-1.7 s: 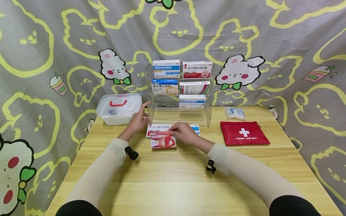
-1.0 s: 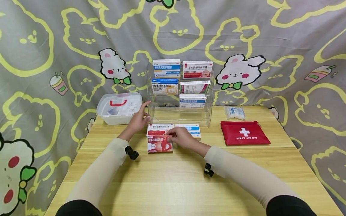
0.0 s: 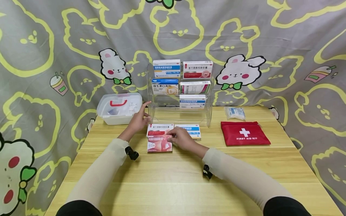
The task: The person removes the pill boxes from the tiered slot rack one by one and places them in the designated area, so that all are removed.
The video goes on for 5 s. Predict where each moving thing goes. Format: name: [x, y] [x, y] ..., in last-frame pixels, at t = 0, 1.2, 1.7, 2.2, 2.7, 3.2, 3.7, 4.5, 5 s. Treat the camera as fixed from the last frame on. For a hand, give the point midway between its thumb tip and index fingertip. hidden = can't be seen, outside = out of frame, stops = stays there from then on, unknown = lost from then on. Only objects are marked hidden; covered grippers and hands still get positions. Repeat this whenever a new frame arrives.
right hand: [166, 138] [166, 140] [166, 140] [170, 134] [178, 122] [187, 111] [195, 101] [200, 98] [200, 99]

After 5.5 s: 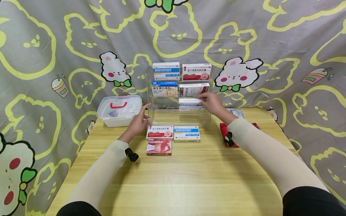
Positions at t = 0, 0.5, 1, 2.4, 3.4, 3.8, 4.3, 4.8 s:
white and blue pill box: [191, 104] [192, 103] [192, 101] [190, 113] [187, 141] [187, 143] stops
right hand: [199, 101] [199, 99] [199, 96] [198, 108] [193, 133] [193, 135] [192, 137] [191, 137]

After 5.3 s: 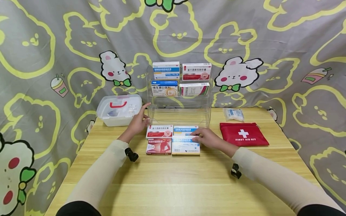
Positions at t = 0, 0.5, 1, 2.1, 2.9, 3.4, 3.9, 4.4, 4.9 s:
right hand: [191, 138] [191, 140] [191, 141] [190, 142] [190, 127] [182, 109] [177, 92] [176, 84] [176, 83]

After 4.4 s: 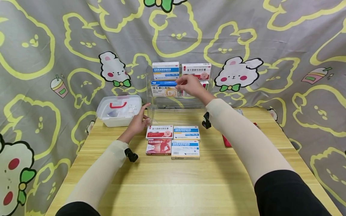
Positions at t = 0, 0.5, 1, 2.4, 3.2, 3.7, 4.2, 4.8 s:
vitamin D box with blue top: [164, 89] [164, 89] [164, 89] [165, 89] [166, 83] [165, 81] [165, 81] [167, 94]
right hand: [176, 85] [175, 83] [174, 83] [173, 84] [176, 80] [176, 77] [176, 78] [178, 90]

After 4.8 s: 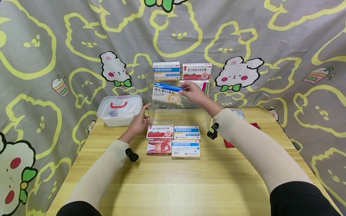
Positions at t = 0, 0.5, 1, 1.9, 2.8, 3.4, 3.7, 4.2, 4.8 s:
vitamin D box with blue top: [167, 94] [169, 108] [167, 127] [162, 153] [159, 161] [158, 162] [157, 161] [155, 163] [154, 163]
right hand: [179, 89] [180, 104] [178, 121] [171, 145] [168, 153] [168, 156] stops

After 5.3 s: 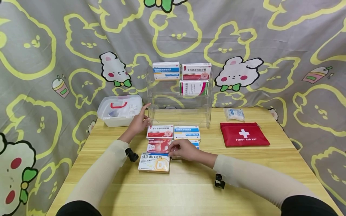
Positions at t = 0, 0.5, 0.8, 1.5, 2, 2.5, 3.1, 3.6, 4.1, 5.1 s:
white, pink and green pill box: [194, 88] [194, 88] [194, 88] [194, 88] [194, 88] [194, 89] [194, 90] [194, 90] [192, 88] [190, 82]
right hand: [168, 154] [173, 143] [178, 132] [193, 97] [201, 83] [202, 82] [202, 84] [202, 84] [201, 82] [201, 75]

